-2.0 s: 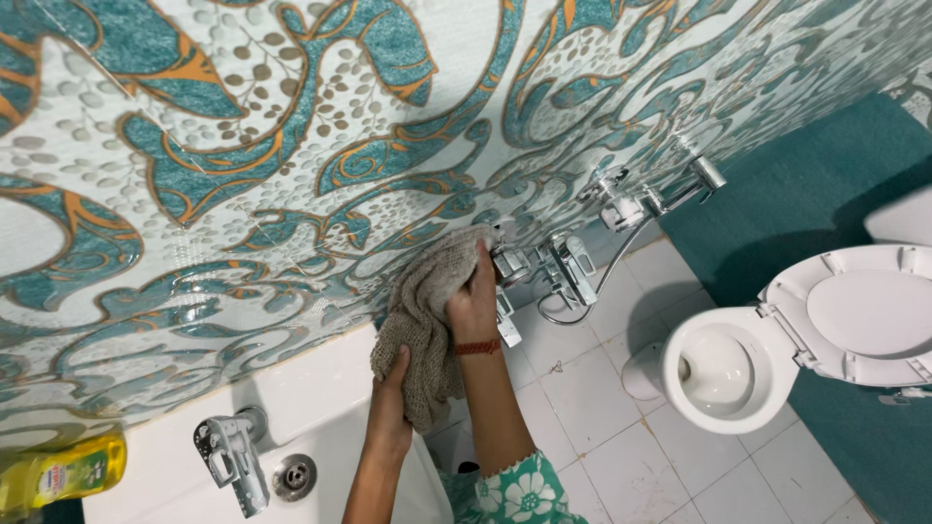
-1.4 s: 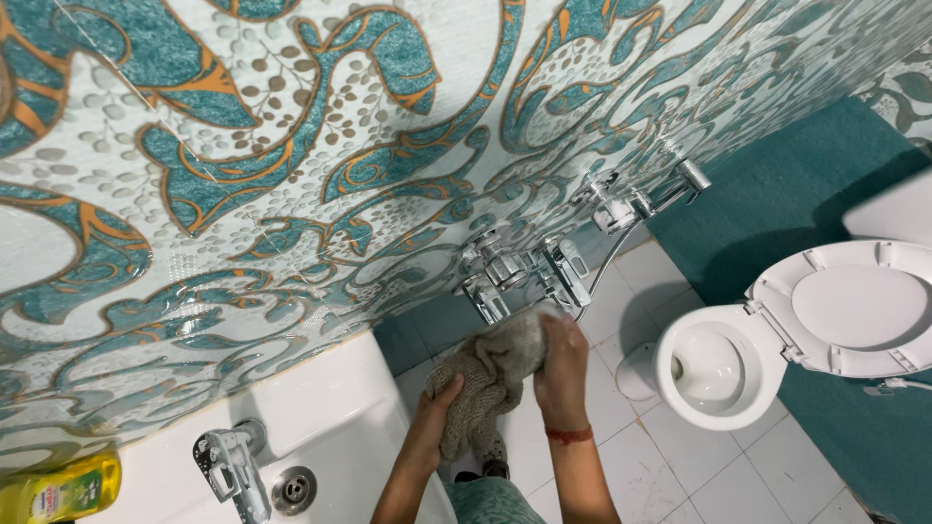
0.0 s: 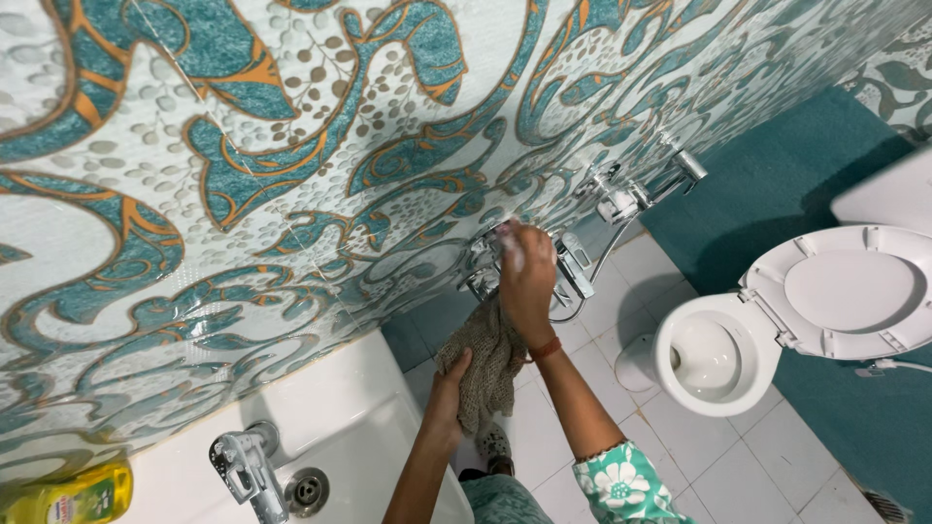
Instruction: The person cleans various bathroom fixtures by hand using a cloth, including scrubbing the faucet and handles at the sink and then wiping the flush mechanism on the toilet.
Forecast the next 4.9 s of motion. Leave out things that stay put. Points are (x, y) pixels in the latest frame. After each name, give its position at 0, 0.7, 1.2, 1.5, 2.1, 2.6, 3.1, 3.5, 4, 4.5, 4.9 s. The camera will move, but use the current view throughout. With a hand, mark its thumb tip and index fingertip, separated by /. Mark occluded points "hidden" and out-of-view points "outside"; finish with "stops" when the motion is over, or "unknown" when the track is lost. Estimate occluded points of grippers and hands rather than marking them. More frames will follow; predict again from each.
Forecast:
grey-brown knitted cloth: (485, 357) (485, 363) (484, 355) (482, 341) (479, 358) (472, 347) (482, 367) (494, 358) (498, 340) (476, 350) (427, 364)
left hand: (468, 350)/(479, 350) (458, 356)/(473, 353) (463, 353)/(466, 358) (451, 345)/(455, 344) (467, 354)/(460, 364) (441, 352)/(446, 351) (441, 363)/(443, 363) (468, 361)/(465, 356) (467, 351)/(470, 348) (451, 353)/(451, 349) (408, 358)/(412, 345)
right hand: (510, 238)/(514, 225) (526, 239)/(521, 228) (508, 253)/(502, 241) (534, 250)/(507, 247) (487, 279)/(485, 261) (522, 256)/(486, 257) (564, 306)/(549, 301) (502, 252)/(506, 243) (507, 233)/(517, 218) (517, 238)/(521, 235) (457, 273)/(459, 264)

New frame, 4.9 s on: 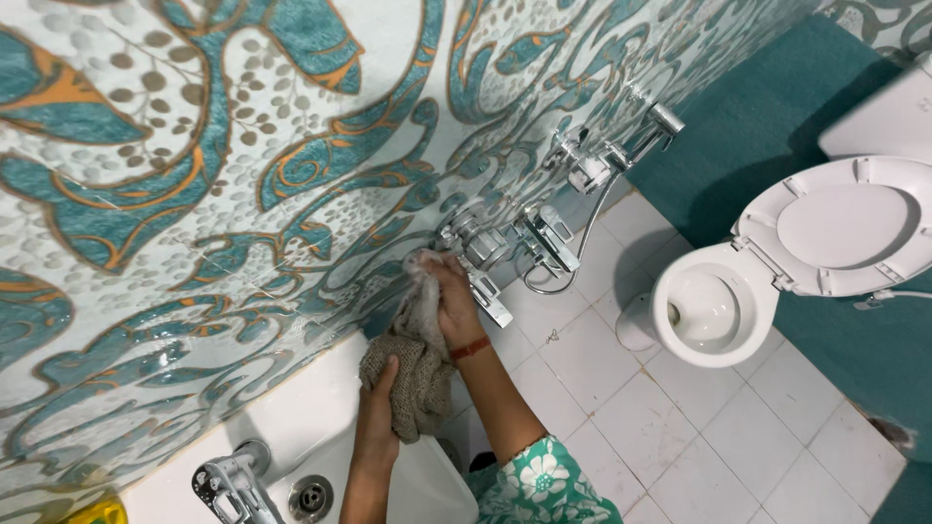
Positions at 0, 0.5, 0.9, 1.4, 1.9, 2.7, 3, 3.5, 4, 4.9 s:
grey-brown knitted cloth: (414, 360) (479, 378) (483, 377) (476, 370) (468, 373) (477, 382) (472, 388) (472, 380) (489, 373) (477, 382)
left hand: (391, 359)/(396, 343) (456, 384)/(446, 385) (469, 350)/(487, 352) (461, 361)/(472, 362) (449, 358)/(462, 356) (457, 367)/(468, 364) stops
right hand: (431, 260)/(432, 251) (542, 329)/(542, 326) (466, 271)/(465, 250) (484, 301)/(464, 268) (479, 298)/(469, 259) (465, 281)/(468, 252) (474, 300)/(465, 267) (476, 296)/(462, 264) (537, 330)/(546, 312) (488, 311)/(488, 294)

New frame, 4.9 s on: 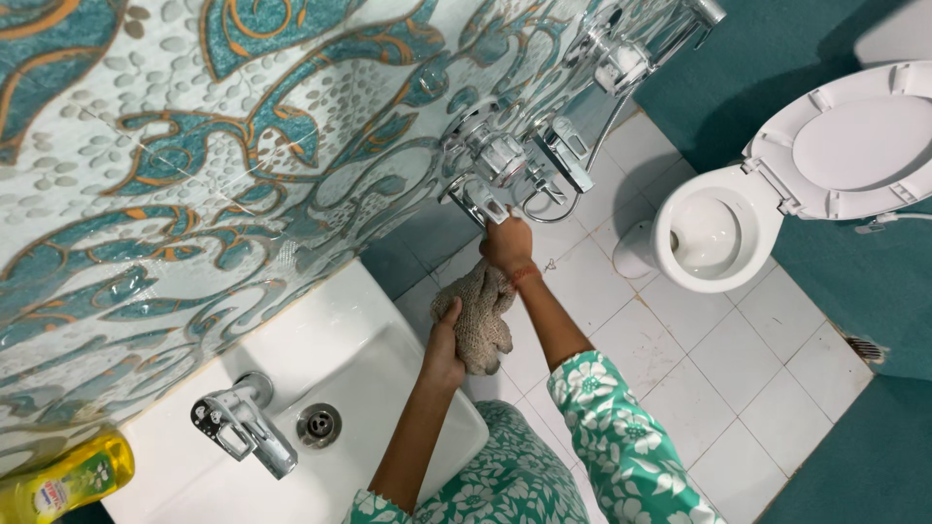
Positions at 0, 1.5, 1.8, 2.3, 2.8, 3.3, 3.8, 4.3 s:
grey-brown knitted cloth: (479, 313) (481, 306) (471, 306) (473, 304) (472, 303) (473, 298) (490, 306) (455, 288)
left hand: (455, 299)/(468, 299) (448, 297)/(462, 295) (438, 294)/(453, 291) (438, 292)/(453, 287) (437, 297)/(451, 292) (441, 295)/(454, 296) (469, 306)/(472, 302) (428, 282)/(442, 279)
right hand: (491, 240)/(492, 221) (521, 229)/(524, 198) (498, 259)/(500, 212) (502, 252)/(521, 219) (504, 255)/(516, 221) (512, 241)/(514, 221) (543, 256)/(542, 226) (457, 209)/(474, 166)

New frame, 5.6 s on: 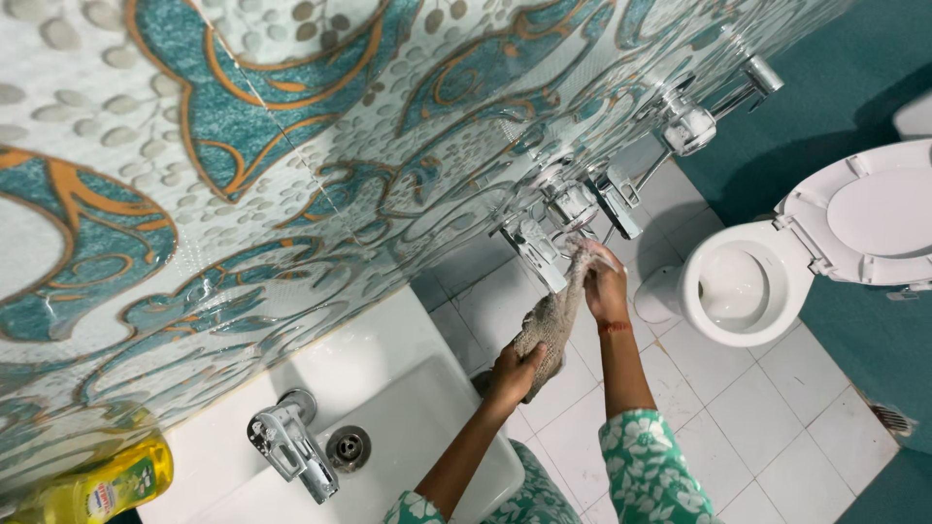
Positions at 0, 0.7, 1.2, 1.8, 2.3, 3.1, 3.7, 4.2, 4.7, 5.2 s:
grey-brown knitted cloth: (550, 323) (556, 299) (536, 314) (493, 294) (480, 283) (507, 331) (523, 311) (503, 313) (511, 308) (510, 304)
left hand: (544, 346)/(537, 342) (554, 304)/(549, 313) (536, 310)/(528, 318) (490, 306)/(482, 303) (476, 299)/(467, 289) (503, 337)/(501, 328) (506, 326)/(498, 321) (494, 324)/(486, 320) (500, 322)/(477, 323) (499, 320)/(485, 319)
right hand: (595, 260)/(588, 246) (569, 186)/(562, 177) (541, 230)/(540, 215) (508, 250)/(499, 240) (522, 237)/(507, 225) (533, 290)/(533, 269) (569, 274)/(576, 259) (523, 288)/(545, 268) (538, 283)/(563, 252) (541, 276)/(542, 253)

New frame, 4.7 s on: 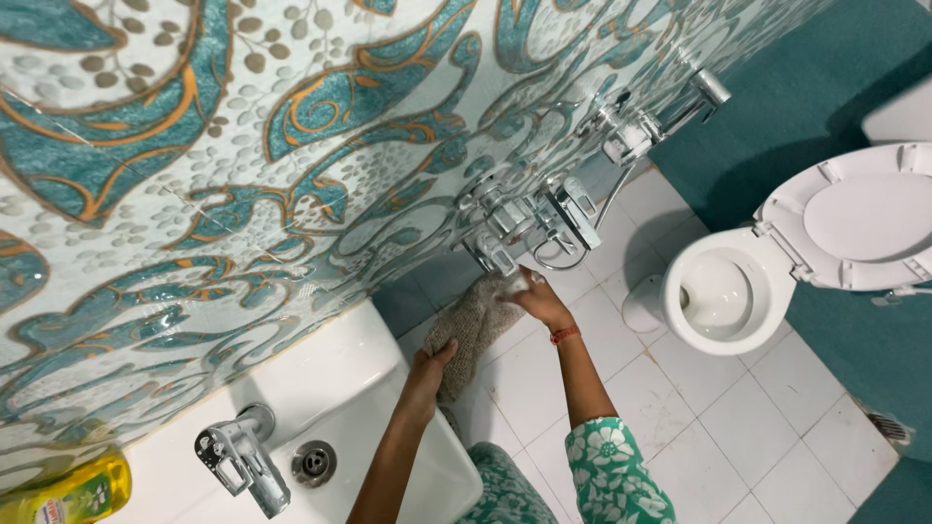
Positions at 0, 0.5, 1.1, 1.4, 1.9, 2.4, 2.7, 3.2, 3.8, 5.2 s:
grey-brown knitted cloth: (470, 325) (469, 320) (465, 335) (464, 340) (471, 324) (485, 333) (509, 347) (597, 371) (629, 281) (584, 305)
left hand: (455, 341)/(437, 342) (453, 339)/(444, 338) (458, 344)/(447, 342) (458, 348)/(458, 343) (451, 339)/(448, 335) (476, 348)/(471, 346) (505, 352)/(498, 359) (602, 353)/(605, 354) (621, 298)/(617, 296) (564, 298)/(576, 295)
right hand: (497, 297)/(523, 264) (498, 290)/(502, 266) (498, 284)/(506, 247) (492, 301)/(513, 255) (499, 302)/(516, 271) (509, 312)/(518, 273) (545, 320)/(564, 310) (622, 343)/(605, 330) (642, 238)/(626, 229) (538, 257)/(521, 252)

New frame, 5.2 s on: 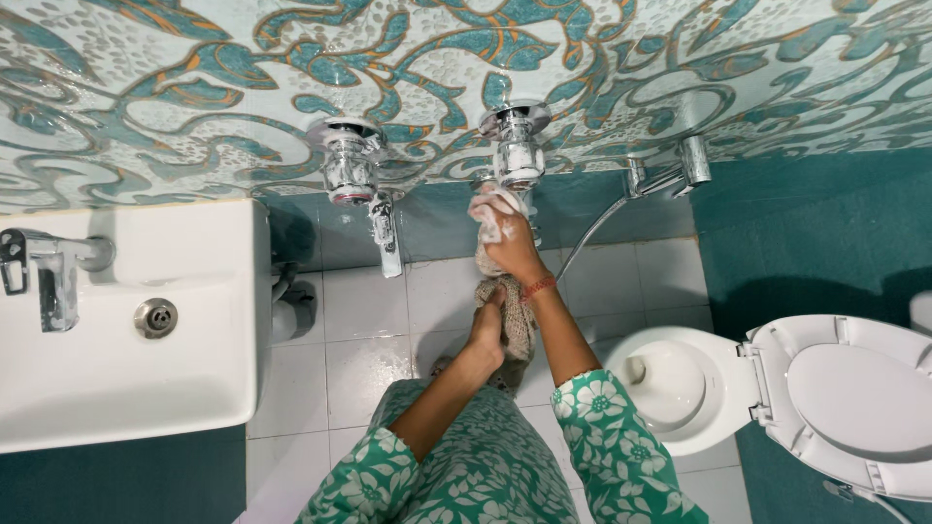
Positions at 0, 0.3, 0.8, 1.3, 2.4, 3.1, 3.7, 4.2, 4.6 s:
grey-brown knitted cloth: (510, 303) (531, 277) (505, 305) (486, 273) (477, 307) (475, 318) (478, 314) (488, 295) (493, 293)
left hand: (501, 286)/(517, 292) (509, 302)/(522, 302) (499, 291)/(512, 294) (483, 287)/(499, 286) (477, 319)/(489, 320) (464, 325)/(481, 323) (468, 331)/(485, 326) (477, 317)/(489, 312) (488, 302)/(493, 298)
right hand: (491, 227)/(476, 210) (490, 237)/(494, 195) (490, 203)/(521, 175) (492, 188)/(506, 176) (473, 249)/(506, 223) (471, 241)/(486, 227) (478, 235)/(473, 232) (498, 215)/(513, 191) (497, 212)/(495, 196)

